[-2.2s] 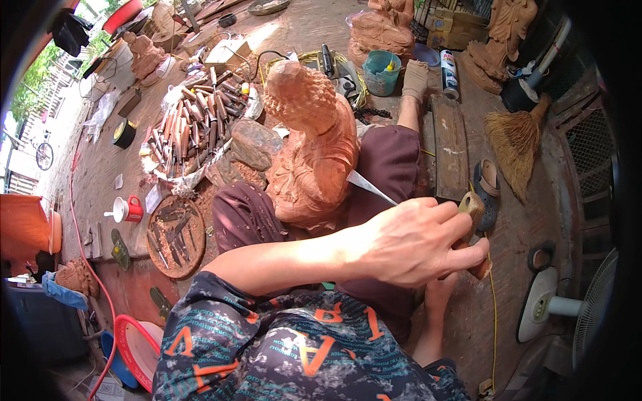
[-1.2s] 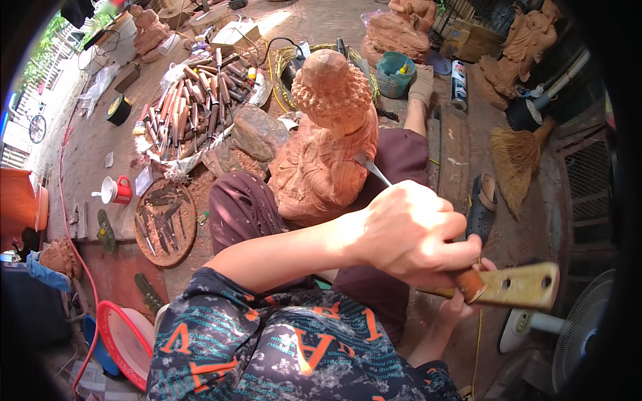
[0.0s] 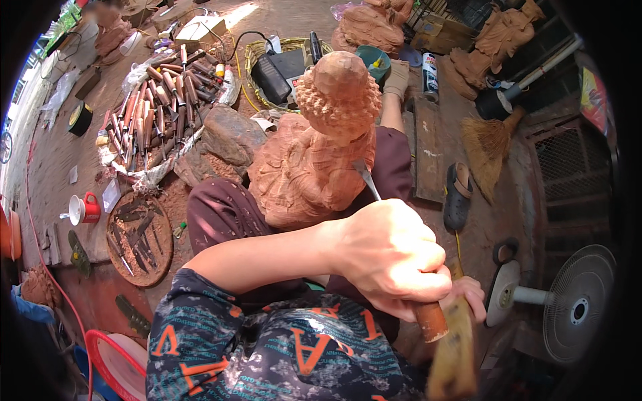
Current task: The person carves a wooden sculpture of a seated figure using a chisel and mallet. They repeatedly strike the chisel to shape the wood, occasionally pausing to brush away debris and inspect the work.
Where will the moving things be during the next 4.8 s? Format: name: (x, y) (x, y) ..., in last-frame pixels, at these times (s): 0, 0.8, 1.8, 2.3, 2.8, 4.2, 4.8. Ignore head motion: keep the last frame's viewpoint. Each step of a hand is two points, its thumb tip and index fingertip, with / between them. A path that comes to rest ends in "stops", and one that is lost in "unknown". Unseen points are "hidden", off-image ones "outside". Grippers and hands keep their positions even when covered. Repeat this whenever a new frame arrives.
flat wooden mallet with holes: (454, 341) (453, 333) (448, 332) (433, 318) (411, 275) (551, 169) hidden
chisel with reddish-brown handle: (397, 241) (392, 241) (354, 258) (383, 245) (345, 260) (241, 141) (321, 106)
left hand: (410, 306)/(424, 275) (403, 304)/(414, 273) (381, 305)/(395, 282) (399, 299)/(416, 264) (375, 276)/(395, 240) (138, 101)/(231, 70) (330, 8)/(349, 36)
right hand: (450, 281)/(466, 290) (458, 279)/(470, 290) (442, 276)/(455, 284) (439, 271)/(453, 273) (395, 277)/(412, 268) (508, 205)/(517, 144) unknown

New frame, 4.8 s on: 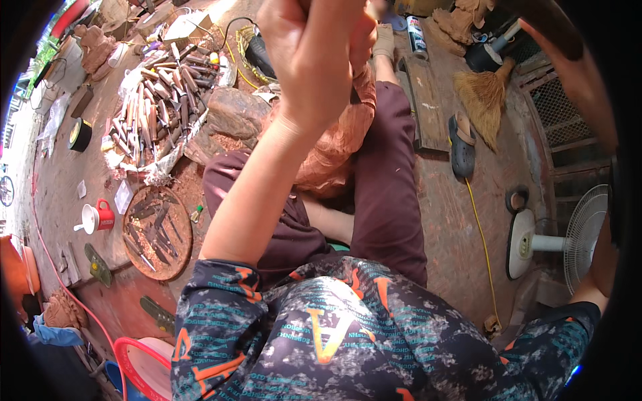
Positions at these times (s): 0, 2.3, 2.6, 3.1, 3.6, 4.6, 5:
flat wooden mallet with holes: hidden hidden (577, 80) (580, 97) (575, 105) (553, 136) (547, 157)
chisel with reddish-brown handle: (336, 40) hidden (310, 48) (340, 40) (392, 57) (430, 65) (417, 86)
left hand: outside outside outside outside outside (510, 30)/(495, 44) (487, 7)/(474, 27)

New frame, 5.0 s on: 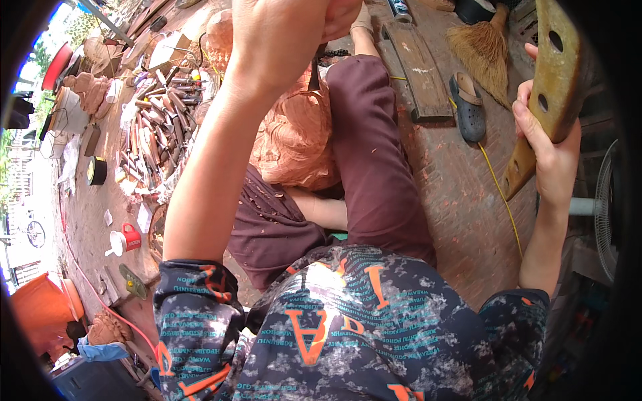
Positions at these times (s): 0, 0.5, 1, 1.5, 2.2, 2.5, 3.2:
flat wooden mallet with holes: (549, 100) (551, 107) (530, 89) (507, 106) (513, 122) (517, 136) (504, 119)
chisel with reddish-brown handle: (316, 60) (320, 77) (433, 28) (463, 48) (388, 50) (454, 63) hidden
left hand: outside outside (487, 39)/(460, 23) (492, 69)/(466, 57) (495, 35)/(432, 25) (496, 84)/(464, 70) (287, 9)/outside
right hand: (515, 101)/(521, 66) (517, 96)/(521, 92) (499, 106)/(514, 74) (474, 136)/(490, 105) (470, 141)/(493, 104) (473, 143)/(495, 111) (469, 148)/(481, 115)

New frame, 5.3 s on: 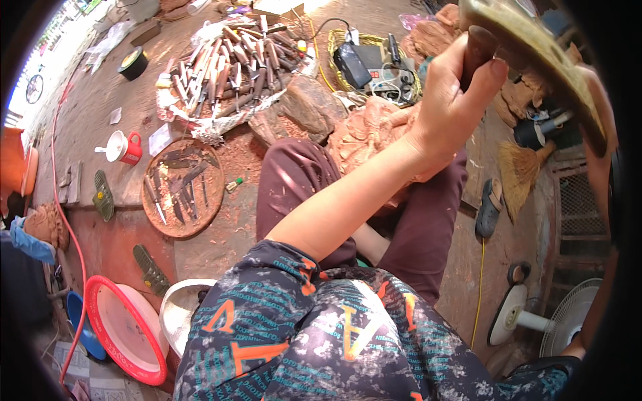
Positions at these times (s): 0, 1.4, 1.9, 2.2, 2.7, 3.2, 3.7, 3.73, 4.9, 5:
flat wooden mallet with holes: (547, 65) (445, 249) (448, 248) (436, 299) (455, 287) (462, 286) (460, 282) (461, 287) (465, 283) (458, 298)
wide-bladed chisel with brown handle: hidden (219, 74) (412, 212) (400, 213) (399, 207) (404, 207) (411, 206) (411, 206) (421, 207) (419, 206)
left hand: (497, 57)/(492, 71) (229, 76)/(227, 64) (421, 252)/(427, 261) (403, 246)/(429, 247) (412, 229)/(435, 234) (416, 228)/(439, 233) (424, 230)/(446, 231) (424, 231)/(446, 232) (434, 237)/(451, 228) (432, 236)/(449, 225)

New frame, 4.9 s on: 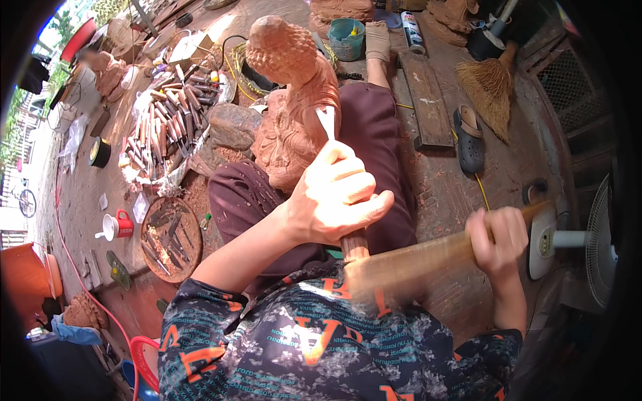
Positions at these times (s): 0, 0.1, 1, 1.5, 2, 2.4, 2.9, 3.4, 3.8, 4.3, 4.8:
flat wooden mallet with holes: (441, 256) (435, 276) (422, 259) (429, 274) (434, 277) (434, 253) (437, 269) (426, 295) (419, 289) (424, 281) (423, 278)
wide-bladed chisel with brown handle: (341, 185) (339, 186) (324, 181) (328, 196) (332, 191) (335, 187) (331, 183) (333, 197) (340, 190) (358, 185) (351, 185)
left hand: (375, 213)/(386, 198) (372, 213)/(384, 195) (348, 219)/(376, 193) (362, 218)/(380, 214) (369, 212)/(387, 207) (364, 222)/(390, 206) (374, 213)/(383, 201) (369, 227)/(381, 220) (362, 224)/(383, 209) (385, 212)/(403, 194) (377, 218)/(392, 198)
right hand: (486, 214)/(474, 232) (477, 221)/(468, 237) (468, 217)/(462, 223) (453, 224)/(444, 239) (460, 218)/(448, 238) (471, 213)/(460, 220) (469, 216)/(467, 220) (441, 229)/(449, 233) (426, 232)/(436, 235) (426, 220)/(442, 220) (431, 220)/(445, 222)

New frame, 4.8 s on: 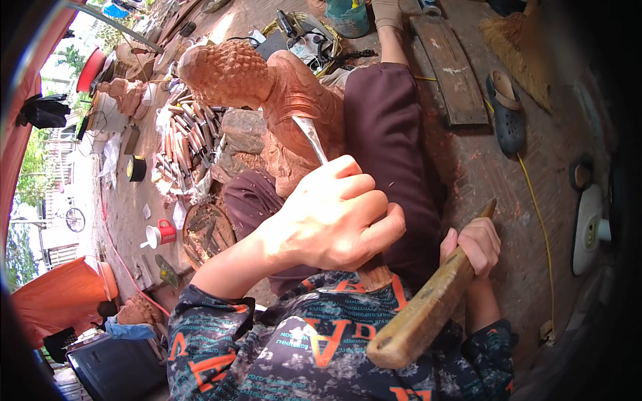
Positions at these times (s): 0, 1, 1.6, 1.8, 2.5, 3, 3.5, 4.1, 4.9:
flat wooden mallet with holes: (433, 299) (395, 256) (408, 246) (414, 243) (416, 249) (422, 253) (415, 260) (382, 243) (449, 303)
narrow chisel with wooden handle: hidden hidden hidden hidden hidden hidden hidden (213, 168) (339, 210)
left hand: (376, 235)/(389, 215) (186, 126)/(174, 115) (233, 104)/(224, 97) (232, 100)/(223, 98) (208, 128)/(210, 126) (211, 129)/(208, 128) (212, 124)/(208, 130) (207, 162)/(207, 154) (393, 276)/(380, 260)
right hand: (453, 226)/(465, 235) (403, 236)/(414, 219) (406, 228)/(420, 212) (408, 232)/(424, 209) (408, 226)/(423, 209) (416, 229)/(427, 213) (411, 230)/(422, 214) (398, 231)/(405, 210) (442, 254)/(462, 250)

